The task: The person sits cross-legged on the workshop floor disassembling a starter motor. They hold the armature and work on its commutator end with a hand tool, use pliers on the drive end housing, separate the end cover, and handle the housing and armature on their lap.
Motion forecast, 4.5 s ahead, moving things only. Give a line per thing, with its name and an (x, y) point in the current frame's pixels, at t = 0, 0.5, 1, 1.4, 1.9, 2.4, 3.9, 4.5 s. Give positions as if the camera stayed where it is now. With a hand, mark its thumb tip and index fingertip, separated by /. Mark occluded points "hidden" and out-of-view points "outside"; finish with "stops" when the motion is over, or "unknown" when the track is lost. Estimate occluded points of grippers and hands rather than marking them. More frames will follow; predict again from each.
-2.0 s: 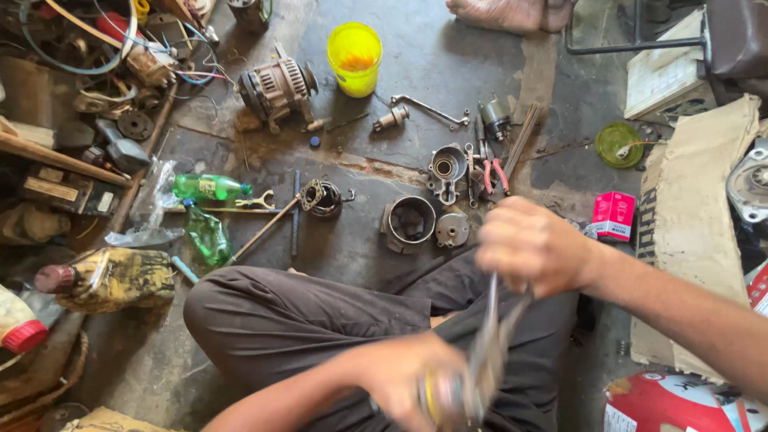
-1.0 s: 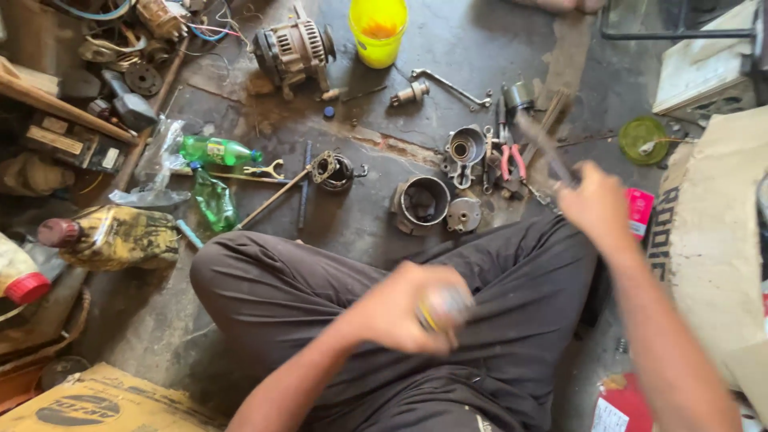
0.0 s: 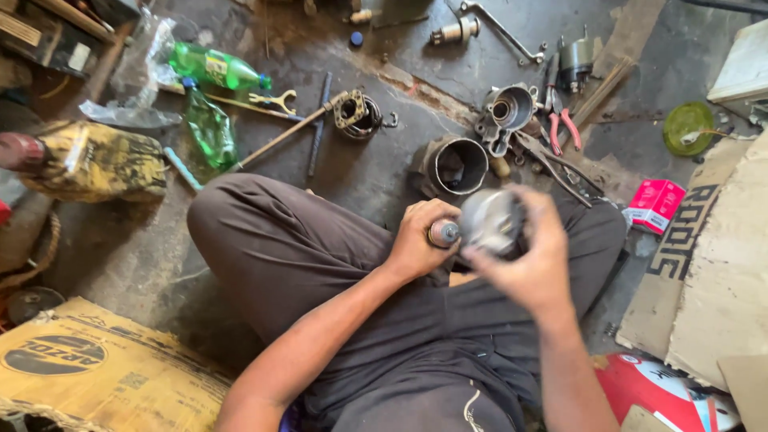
starter motor armature: (442, 234) (451, 241) (460, 248) (466, 253) hidden hidden (472, 242) (472, 243)
round grey metal end cover: (493, 223) (468, 243) (486, 262) (483, 266) (471, 267) (471, 257) (498, 263) (500, 258)
left hand: (459, 242)/(455, 218) (461, 246)/(460, 217) (468, 256)/(475, 231) (478, 269)/(482, 244) (473, 274)/(482, 244) (479, 267)/(486, 231) (488, 248)/(498, 215) (491, 243)/(492, 221)
right hand: (468, 249)/(509, 189) (451, 273)/(468, 207) (471, 284)/(486, 220) (461, 280)/(505, 243) (462, 293)/(472, 231) (453, 265)/(500, 229) (475, 274)/(481, 225) (479, 268)/(470, 214)

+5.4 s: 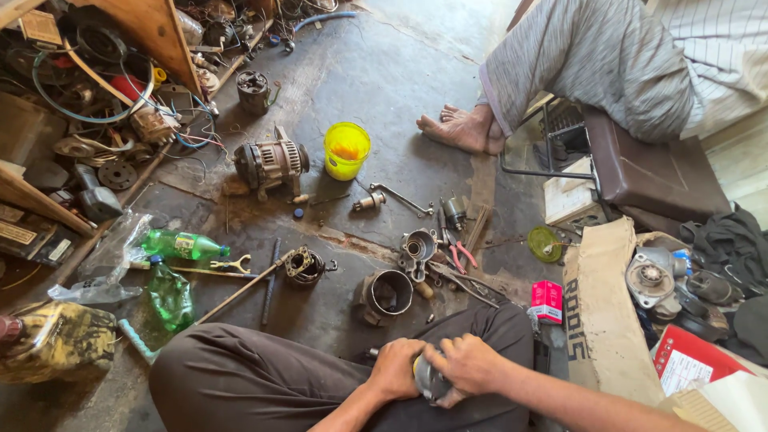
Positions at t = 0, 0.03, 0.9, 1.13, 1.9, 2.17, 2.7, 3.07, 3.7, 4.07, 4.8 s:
round grey metal end cover: (432, 376) (432, 374) (436, 365) (434, 370) (433, 365) (424, 353) (429, 363) (437, 355) (430, 364) (422, 363) (421, 365)
left hand: (432, 375)/(431, 355) (431, 375)/(431, 354) (431, 373)/(430, 353) (428, 373)/(430, 352) (428, 369)/(431, 342) (430, 365)/(423, 337) (435, 371)/(431, 343) (438, 366)/(435, 343) (434, 376)/(437, 353) (430, 377)/(428, 343) (428, 375)/(420, 348)
right hand: (441, 408)/(427, 347) (434, 403)/(429, 344) (426, 380)/(442, 342) (429, 361)/(446, 382) (427, 344)/(437, 381) (438, 394)/(440, 314) (445, 355)/(413, 332) (426, 368)/(453, 348) (446, 372)/(415, 371) (416, 387)/(418, 333) (433, 402)/(407, 346)

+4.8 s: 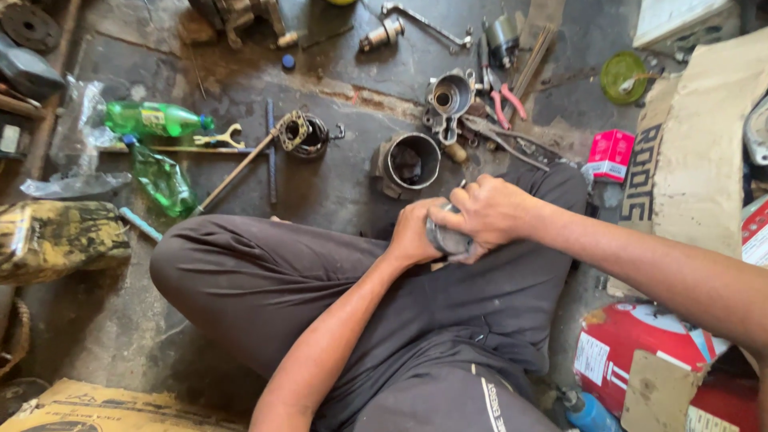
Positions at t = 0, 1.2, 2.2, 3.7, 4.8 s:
round grey metal end cover: (450, 230) (469, 238) (471, 244) (469, 240) (473, 236)
left hand: (458, 239)/(450, 212) (465, 243)/(466, 215) stops
right hand: (463, 265)/(434, 211) (489, 275)/(467, 197) (490, 244)/(464, 214) (480, 263)/(486, 211) (468, 258)/(494, 232)

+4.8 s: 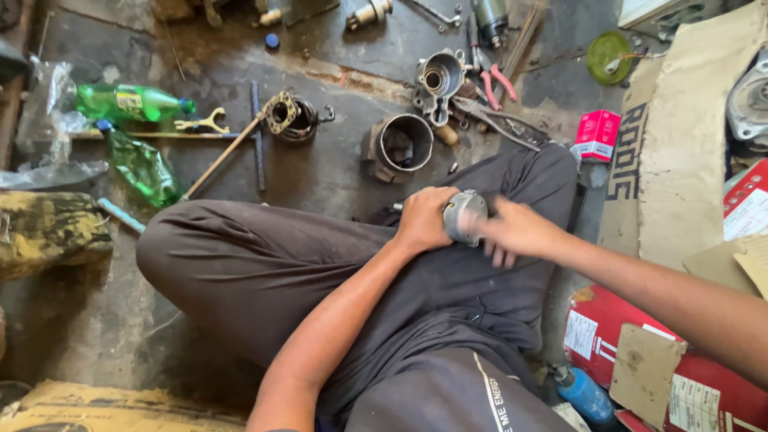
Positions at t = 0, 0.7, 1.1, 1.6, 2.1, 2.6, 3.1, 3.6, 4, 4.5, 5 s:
round grey metal end cover: (466, 217) (461, 219) (447, 204) (456, 207) (461, 214) (469, 204) (469, 209) stops
left hand: (458, 226)/(460, 199) (454, 228)/(457, 200) (453, 217)/(449, 181) (458, 220)/(450, 198) (455, 216)/(456, 196) (462, 217)/(459, 192) (464, 220)/(460, 198) (465, 217)/(462, 194) (462, 218)/(461, 195) stops
right hand: (461, 239)/(486, 213) (456, 241)/(479, 225) (468, 229)/(435, 172) (445, 233)/(473, 179) (496, 232)/(451, 195) (480, 235)/(483, 166) (464, 212)/(496, 221) (481, 242)/(469, 188) (475, 227)/(482, 171) (470, 224)/(489, 219) (466, 219)/(492, 199)

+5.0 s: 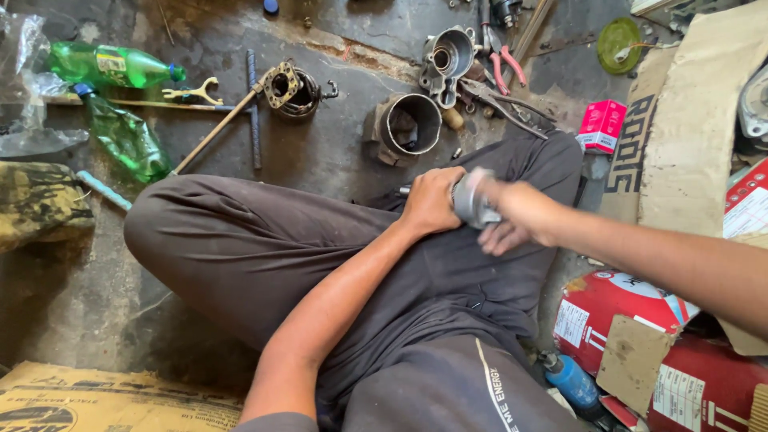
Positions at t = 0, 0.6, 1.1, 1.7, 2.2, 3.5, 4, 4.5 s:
round grey metal end cover: (476, 198) (471, 197) (448, 178) (446, 182) (438, 199) (452, 202) (421, 173) (421, 169)
left hand: (462, 208)/(461, 184) (464, 206)/(466, 177) (451, 196)/(445, 153) (449, 194)/(447, 161) (448, 217)/(441, 171) (447, 215)/(447, 178) (442, 180)/(429, 147) (439, 174)/(427, 140)
right hand: (469, 205)/(493, 185) (474, 190)/(494, 252) (459, 206)/(454, 149) (443, 219)/(484, 147) (418, 237)/(441, 162) (463, 244)/(493, 175) (452, 188)/(389, 179) (431, 179)/(425, 121)

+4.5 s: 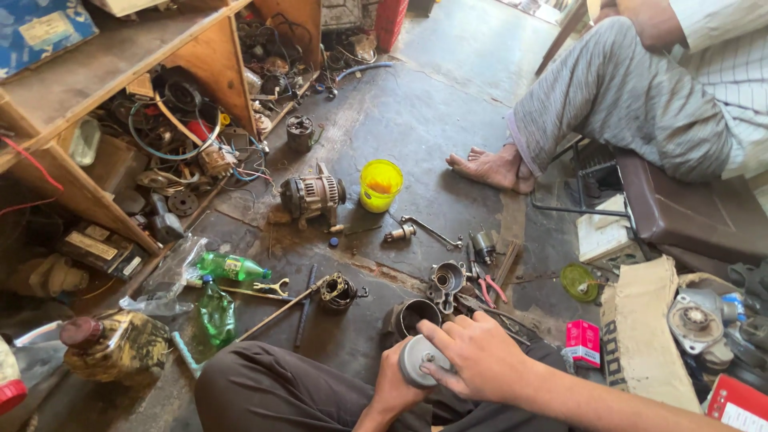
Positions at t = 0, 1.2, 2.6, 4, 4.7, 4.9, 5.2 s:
starter motor armature: hidden hidden (442, 413) (392, 360) (376, 371) (369, 368) (367, 366)
round grey metal end cover: (422, 361) (427, 370) (465, 412) (414, 262) (397, 272) stops
left hand: (440, 372)/(430, 344) (446, 376)/(436, 350) outside/(458, 395) (406, 364)/(398, 346) (377, 359)/(380, 346) (372, 355)/(373, 342) (369, 356)/(370, 342)
right hand: (430, 370)/(425, 326) (444, 408)/(409, 355) outside/(453, 413) (403, 281)/(404, 238) (427, 405)/(401, 427) (418, 401)/(400, 416) (416, 400)/(402, 410)

